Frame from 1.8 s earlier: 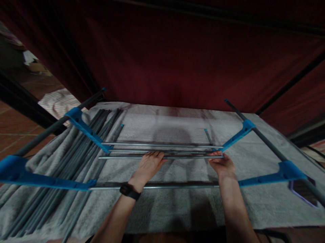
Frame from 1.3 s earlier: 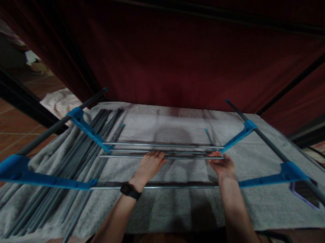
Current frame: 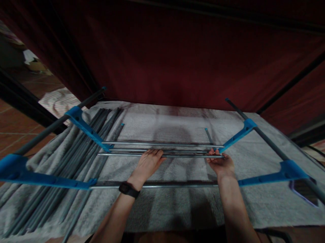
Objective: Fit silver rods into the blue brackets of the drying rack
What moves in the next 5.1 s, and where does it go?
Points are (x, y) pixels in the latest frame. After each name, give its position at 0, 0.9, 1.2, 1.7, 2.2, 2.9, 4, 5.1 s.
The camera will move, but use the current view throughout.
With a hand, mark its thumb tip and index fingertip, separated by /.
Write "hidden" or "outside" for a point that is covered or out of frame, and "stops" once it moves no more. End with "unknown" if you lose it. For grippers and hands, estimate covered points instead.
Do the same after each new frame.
right hand: (221, 156)/(218, 151) (221, 155)/(220, 155) (221, 155)/(220, 156) (221, 155)/(220, 155) (221, 154)/(221, 155) (221, 154)/(220, 155) (227, 153)/(222, 152) (229, 157)/(228, 153)

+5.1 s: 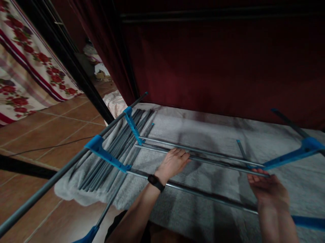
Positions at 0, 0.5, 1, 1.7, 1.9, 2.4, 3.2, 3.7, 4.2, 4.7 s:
silver metal rod: (189, 157) (188, 155) (187, 151) (189, 150) (191, 151) (191, 151) (189, 147) (189, 147) (191, 145) (191, 142)
left hand: (191, 161)/(189, 159) (190, 159)/(188, 156) (186, 155)/(186, 151) (187, 154)/(186, 150) (187, 155)/(187, 150) (188, 154)/(187, 150) (189, 151)/(189, 147) (186, 149)/(190, 146) (161, 140)/(165, 131) (139, 134)/(123, 130)
right hand: (271, 179)/(269, 174) (270, 173)/(266, 170) (263, 164)/(261, 162) (261, 155)/(263, 158) (265, 154)/(265, 157) (265, 155)/(266, 157) (265, 155)/(265, 156) (240, 154)/(240, 154) stops

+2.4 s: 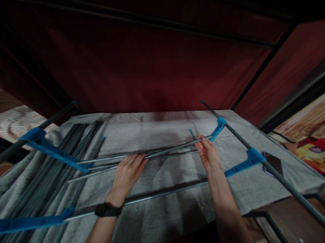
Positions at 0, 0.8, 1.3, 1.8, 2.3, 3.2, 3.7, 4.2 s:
silver metal rod: (148, 157) (144, 154) (145, 153) (145, 151) (148, 147) (154, 145) (147, 147) (136, 149)
left hand: (146, 162)/(145, 157) (145, 159)/(146, 154) (141, 158)/(146, 153) (109, 159)/(111, 147) (70, 163)/(33, 168) unknown
right hand: (202, 139)/(204, 140) (202, 139)/(203, 139) (187, 144)/(188, 144) (187, 143)/(188, 143) (188, 142)/(189, 142) (188, 143)/(190, 143) (183, 146)/(180, 147) (67, 164)/(63, 159)

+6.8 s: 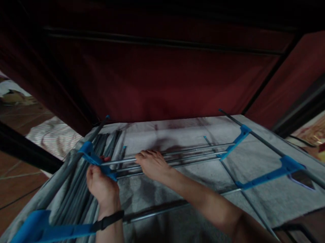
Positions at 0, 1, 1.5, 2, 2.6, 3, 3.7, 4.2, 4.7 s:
drying rack with blue brackets: (175, 179) (176, 175) (178, 175) (181, 173) (173, 179) (175, 179) (176, 179) (177, 178) (178, 177)
left hand: (98, 164)/(100, 162) (101, 164)/(100, 163) (108, 161)/(105, 158) (108, 159)/(106, 157) (99, 167)/(103, 161) (99, 168)/(102, 162) (100, 168)/(100, 162) (111, 169)/(94, 163) (111, 171)/(96, 163)
right hand: (139, 162)/(137, 162) (152, 166)/(146, 161) (235, 152)/(242, 143) (230, 150)/(237, 141) (204, 155)/(201, 147) stops

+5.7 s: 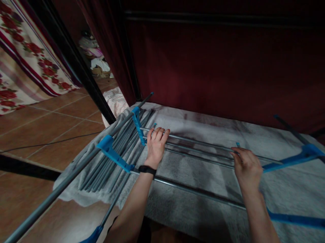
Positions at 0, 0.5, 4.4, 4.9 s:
silver metal rod: (200, 142) (199, 142) (203, 139) (205, 137)
right hand: (233, 155)/(232, 150) (233, 155)/(232, 150) (248, 160)/(246, 155) (247, 158)/(243, 155)

